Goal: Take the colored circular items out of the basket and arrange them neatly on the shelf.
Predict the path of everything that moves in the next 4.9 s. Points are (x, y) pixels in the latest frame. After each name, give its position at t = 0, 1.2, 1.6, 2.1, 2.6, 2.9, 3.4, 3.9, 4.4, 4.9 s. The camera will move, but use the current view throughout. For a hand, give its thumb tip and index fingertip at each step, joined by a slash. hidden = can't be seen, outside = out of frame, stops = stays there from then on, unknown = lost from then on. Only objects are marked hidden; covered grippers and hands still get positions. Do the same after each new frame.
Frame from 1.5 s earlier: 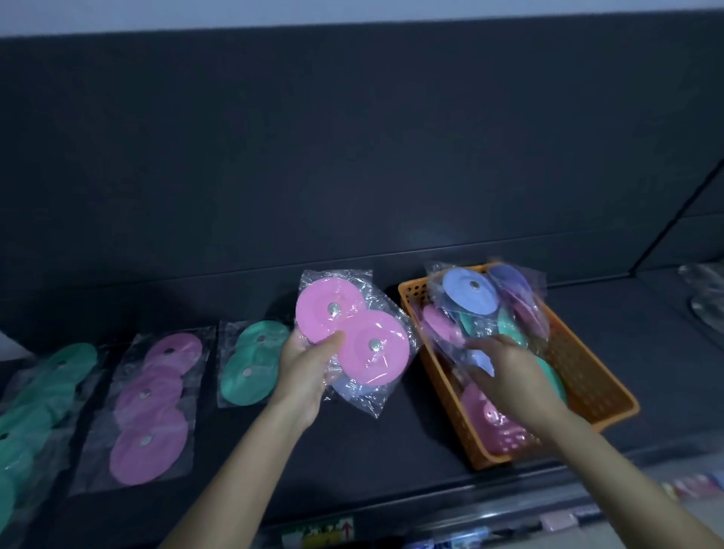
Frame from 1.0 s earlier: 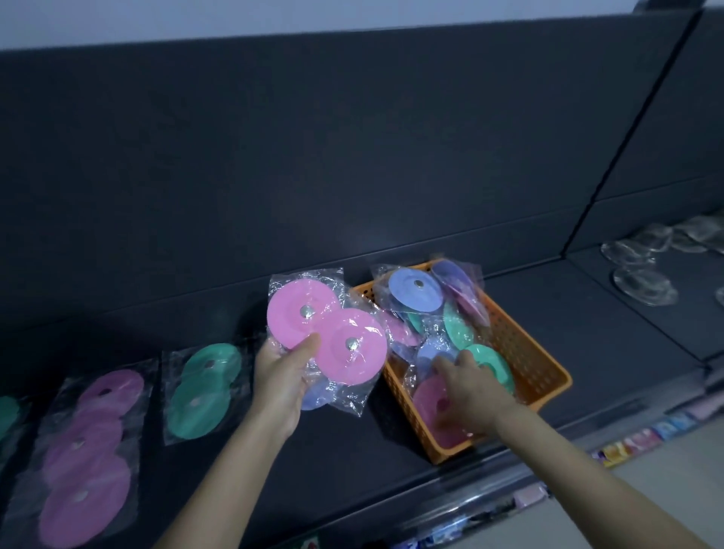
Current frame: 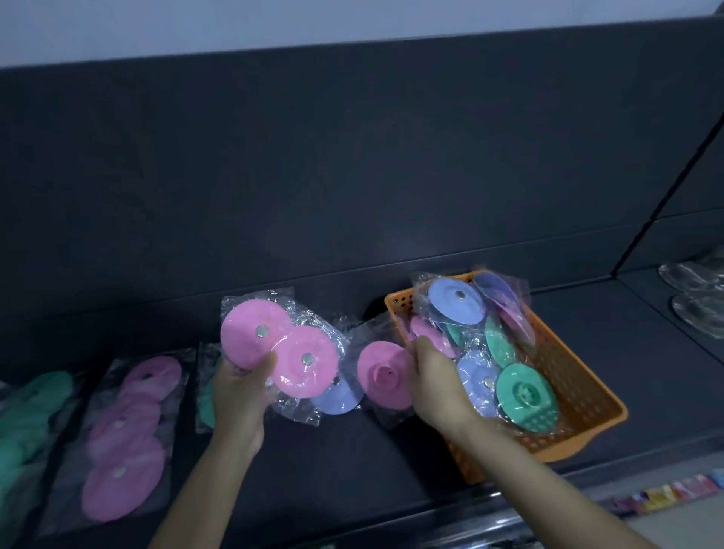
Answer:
bunch of bagged pink discs: (281, 348) (392, 352) (421, 337) (426, 359) (425, 364) (426, 366) (421, 366) (420, 366) (419, 366) (426, 366)
bagged pink disc: (386, 375) (476, 388) (496, 404) (496, 404) (496, 404) (496, 404) (496, 404) (496, 404) (496, 404) (484, 409)
left hand: (280, 357)/(270, 335) (381, 356)/(374, 340) (412, 341)/(406, 321) (391, 325)/(389, 328) (371, 341)/(368, 306) (398, 348)/(402, 324) (401, 341)/(398, 322) (408, 343)/(399, 322) (394, 352)/(394, 330) (388, 388)/(395, 374)
right hand: (409, 361)/(408, 364) (450, 407)/(456, 398) (428, 329)/(441, 310) (452, 344)/(460, 357) (455, 359)/(468, 371) (457, 366)/(463, 361) (429, 350)/(428, 327) (430, 358)/(428, 343) (429, 356)/(428, 344) (474, 403)/(464, 385)

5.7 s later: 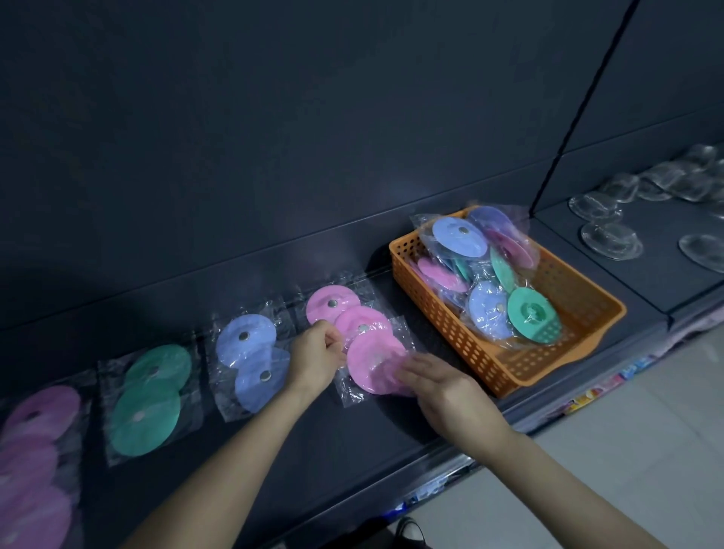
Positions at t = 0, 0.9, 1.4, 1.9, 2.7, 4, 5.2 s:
bunch of bagged pink discs: (362, 332) (344, 326) stops
bagged pink disc: (398, 375) (389, 395) (383, 390) (399, 397) stops
bagged blue disc: (459, 237) (459, 237) (459, 237) (459, 237) (462, 235) (352, 288) (270, 406)
bagged blue disc: (490, 220) (490, 220) (490, 220) (490, 220) (489, 222) (370, 240) (319, 325)
bagged pink disc: (515, 247) (515, 247) (515, 247) (515, 247) hidden (405, 271) (348, 356)
left hand: (330, 345)/(340, 345) (321, 356)/(322, 322) (282, 371)/(272, 339) (386, 308)/(381, 281) (440, 236)/(421, 233) (316, 286)/(315, 287) (251, 411)/(244, 368)
right hand: (417, 386)/(393, 373) (374, 412)/(374, 358) (362, 409)/(357, 352) (454, 309)/(446, 290) (505, 238)/(498, 226) (413, 250)/(406, 240) (356, 332)/(348, 326)

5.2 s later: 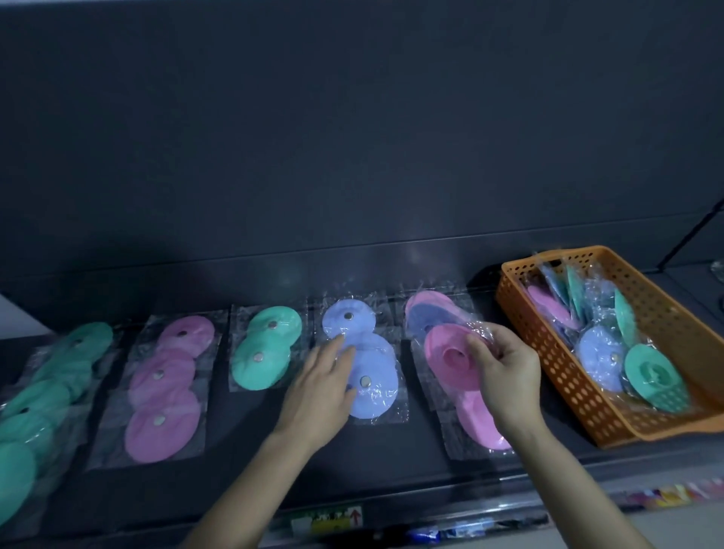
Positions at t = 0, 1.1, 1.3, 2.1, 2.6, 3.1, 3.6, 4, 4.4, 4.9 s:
bagged blue disc: (430, 321) (385, 361) (373, 356) (367, 420) stops
bagged pink disc: (455, 357) (418, 370) (433, 373) (441, 361) (323, 384) (222, 422) (137, 452) (147, 455) (138, 450) (144, 427)
left hand: (353, 381)/(353, 343) (361, 344)/(369, 352) (349, 371)/(348, 359) (336, 408)/(314, 413) (309, 379)/(313, 372) (206, 417)/(200, 417) (90, 454)/(99, 472) (129, 437)/(109, 422) (139, 420)/(123, 385) (166, 416)/(162, 378)
right hand: (469, 336)/(462, 329) (426, 373)/(406, 363) (449, 373)/(434, 334) (458, 340)/(450, 340) (351, 399)/(322, 389) (272, 401)/(252, 384) (202, 413)/(194, 412) (199, 420)/(201, 424) (196, 412)/(187, 421) (204, 392)/(204, 403)

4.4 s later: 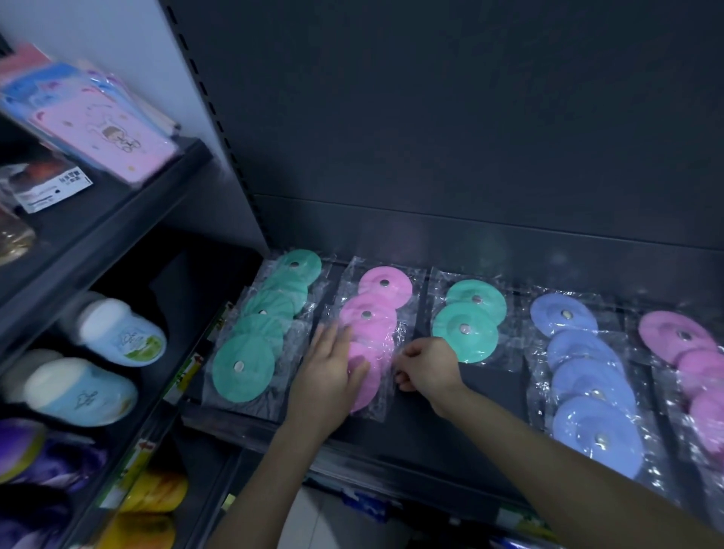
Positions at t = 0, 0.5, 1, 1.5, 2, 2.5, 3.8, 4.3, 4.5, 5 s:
bagged pink disc: (361, 383) (362, 362) stops
left hand: (363, 355)/(349, 318) (378, 358)/(374, 321) (442, 359)/(432, 320) (620, 385)/(612, 353) outside outside outside outside outside outside
right hand: (401, 364)/(397, 371) (411, 347)/(408, 357) (487, 351)/(480, 351) outside outside outside outside outside outside outside

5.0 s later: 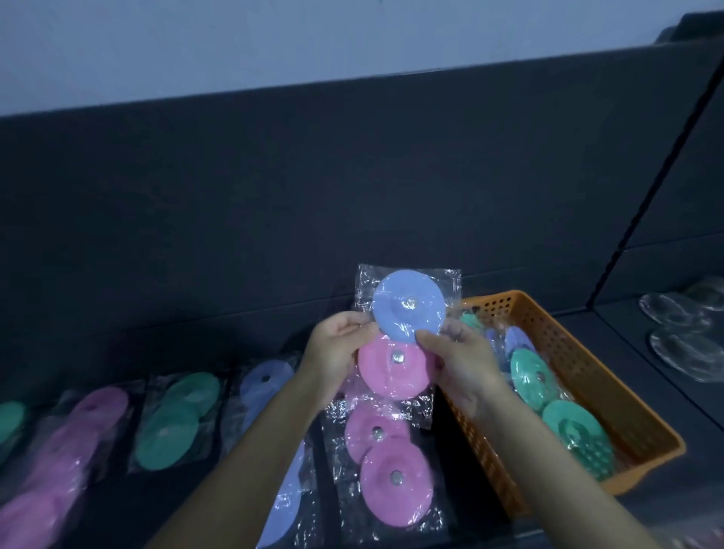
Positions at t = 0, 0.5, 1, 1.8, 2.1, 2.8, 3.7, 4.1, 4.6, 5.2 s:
bagged pink disc: (396, 364) (294, 375) (168, 436) outside outside outside stops
bagged blue disc: (408, 306) (343, 330) (262, 369) (167, 432) (158, 441) (174, 466) (275, 500) (272, 519) (256, 521) (261, 518)
left hand: (378, 328)/(376, 323) (274, 381)/(277, 371) (132, 432)/(123, 431) outside outside/(3, 505) (105, 486)/(112, 465) (227, 491)/(217, 478) (230, 493)/(217, 456) (229, 473)/(224, 450) (163, 467)/(186, 430)
right hand: (414, 338)/(418, 328) (363, 351)/(361, 363) (275, 388)/(272, 394) (179, 445)/(170, 450) (171, 454)/(162, 462) (192, 478)/(168, 496) (266, 524)/(300, 479) (272, 527)/(301, 457) (232, 530)/(279, 446) (225, 515)/(255, 448)

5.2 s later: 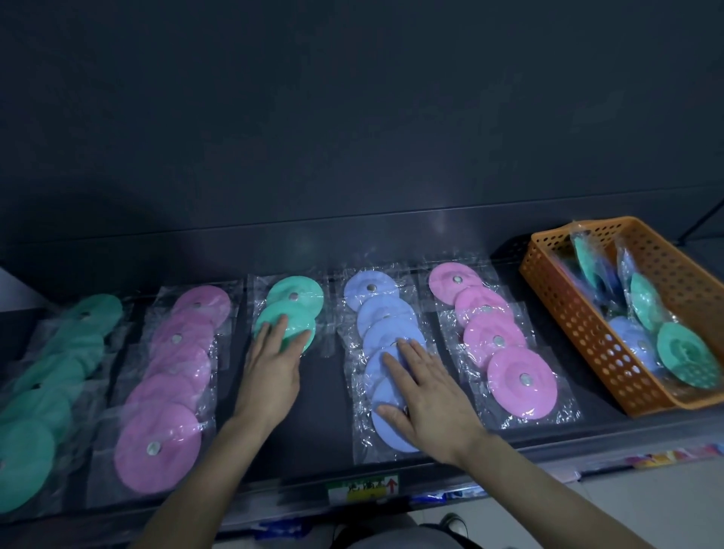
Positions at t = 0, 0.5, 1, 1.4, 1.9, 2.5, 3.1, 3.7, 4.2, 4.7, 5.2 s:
bagged green disc: (687, 354) (687, 354) (687, 354) (683, 350) (678, 346) (685, 321) (680, 316) (579, 253) (556, 256) (572, 256) (608, 242)
bagged green disc: (646, 302) (646, 302) (646, 302) (646, 302) (646, 302) (623, 272) (653, 262) (547, 211) (523, 217) (537, 217) (565, 226)
bagged green disc: (586, 260) (586, 260) (586, 260) (586, 260) (586, 260) (586, 260) (586, 260) (586, 260) (625, 246) (675, 228) (639, 265)
left hand: (288, 362)/(303, 330) (336, 347)/(337, 320) (454, 324)/(459, 310) (595, 313)/(592, 297) (657, 292)/(627, 274) (622, 256)/(624, 260) (657, 257)/(660, 263) (554, 226)/(541, 230) (521, 233)/(517, 237) (535, 233)/(536, 239) (569, 234)/(592, 239)
right hand: (378, 402)/(386, 349) (421, 364)/(427, 328) (567, 345)/(565, 326) (664, 338)/(660, 305) (667, 369)/(679, 357) (723, 292)/(704, 291) (689, 277)/(697, 284) (656, 279)/(639, 279) (601, 259)/(599, 256) (709, 210)/(720, 201) (652, 300)/(646, 308)

